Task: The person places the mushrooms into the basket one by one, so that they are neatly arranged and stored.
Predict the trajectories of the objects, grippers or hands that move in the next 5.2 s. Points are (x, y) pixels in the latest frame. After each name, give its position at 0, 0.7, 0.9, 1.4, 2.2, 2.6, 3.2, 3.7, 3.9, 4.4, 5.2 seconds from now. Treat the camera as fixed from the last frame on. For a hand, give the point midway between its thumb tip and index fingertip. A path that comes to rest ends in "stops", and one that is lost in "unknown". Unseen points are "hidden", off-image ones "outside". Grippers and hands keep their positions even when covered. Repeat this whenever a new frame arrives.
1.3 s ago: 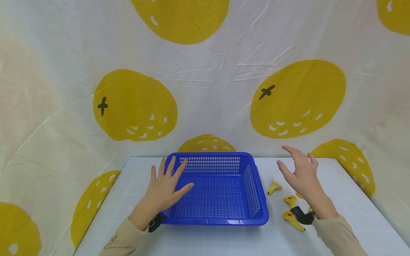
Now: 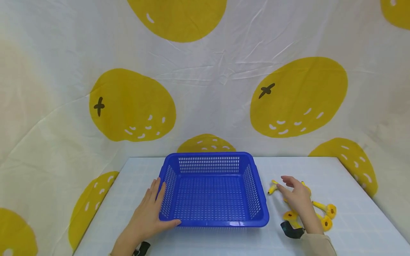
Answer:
yellow chanterelle mushroom: (274, 187) (274, 187) (274, 187) (274, 187) (274, 187) (273, 188) (275, 185) (276, 183) (276, 181) (276, 178) (277, 175)
right hand: (281, 183) (280, 187) (279, 187) (279, 187) (279, 188) (279, 188) (279, 184) (280, 182) (280, 180) (280, 176) (282, 170)

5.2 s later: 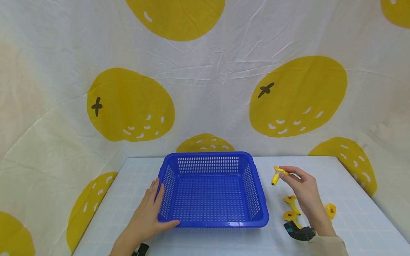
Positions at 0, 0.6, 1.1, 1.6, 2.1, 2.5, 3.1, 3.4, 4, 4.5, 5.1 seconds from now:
yellow chanterelle mushroom: (277, 175) (270, 164) (260, 157) (252, 151) (242, 147) (231, 141) (210, 145) (204, 149) (195, 166) (195, 174) (195, 182)
right hand: (282, 170) (273, 160) (263, 153) (255, 147) (244, 143) (233, 139) (211, 143) (205, 147) (193, 164) (193, 171) (195, 179)

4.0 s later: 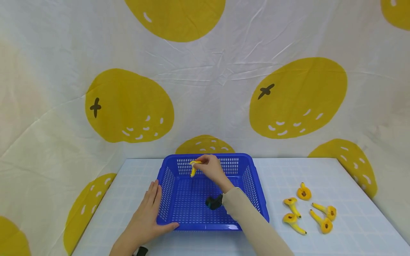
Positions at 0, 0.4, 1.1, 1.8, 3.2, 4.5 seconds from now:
yellow chanterelle mushroom: (194, 168) (194, 176) (195, 184) stops
right hand: (193, 165) (192, 173) (194, 181) (196, 185) stops

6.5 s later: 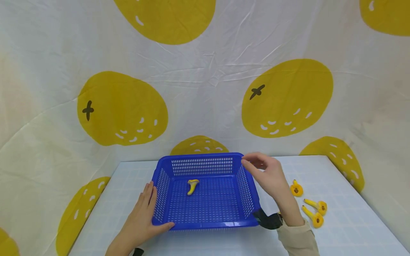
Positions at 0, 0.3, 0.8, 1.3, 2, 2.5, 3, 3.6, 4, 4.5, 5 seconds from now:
right hand: (243, 161) (272, 159) (295, 165) (299, 174) (290, 189) (285, 194) (282, 197) (282, 201) (283, 202) (282, 202) (281, 198)

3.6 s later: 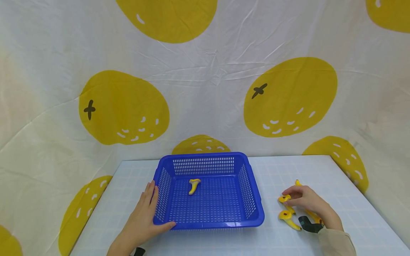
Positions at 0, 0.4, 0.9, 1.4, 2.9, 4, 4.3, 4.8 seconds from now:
yellow chanterelle mushroom: (286, 202) (286, 202) (285, 201) (285, 198) (284, 187) (279, 184) (278, 183) (274, 181)
right hand: (284, 202) (285, 203) (285, 202) (283, 198) (283, 184) (279, 179) (277, 179) (273, 177)

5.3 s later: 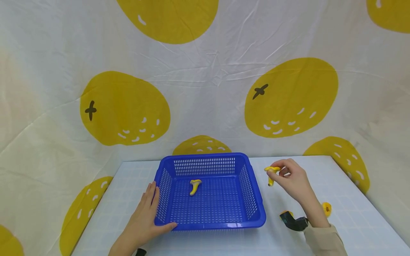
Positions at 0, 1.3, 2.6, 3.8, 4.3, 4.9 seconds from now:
yellow chanterelle mushroom: (271, 174) (250, 155) (227, 157) (215, 164) (213, 168) (209, 178)
right hand: (271, 170) (250, 153) (226, 155) (214, 163) (210, 168) (206, 178)

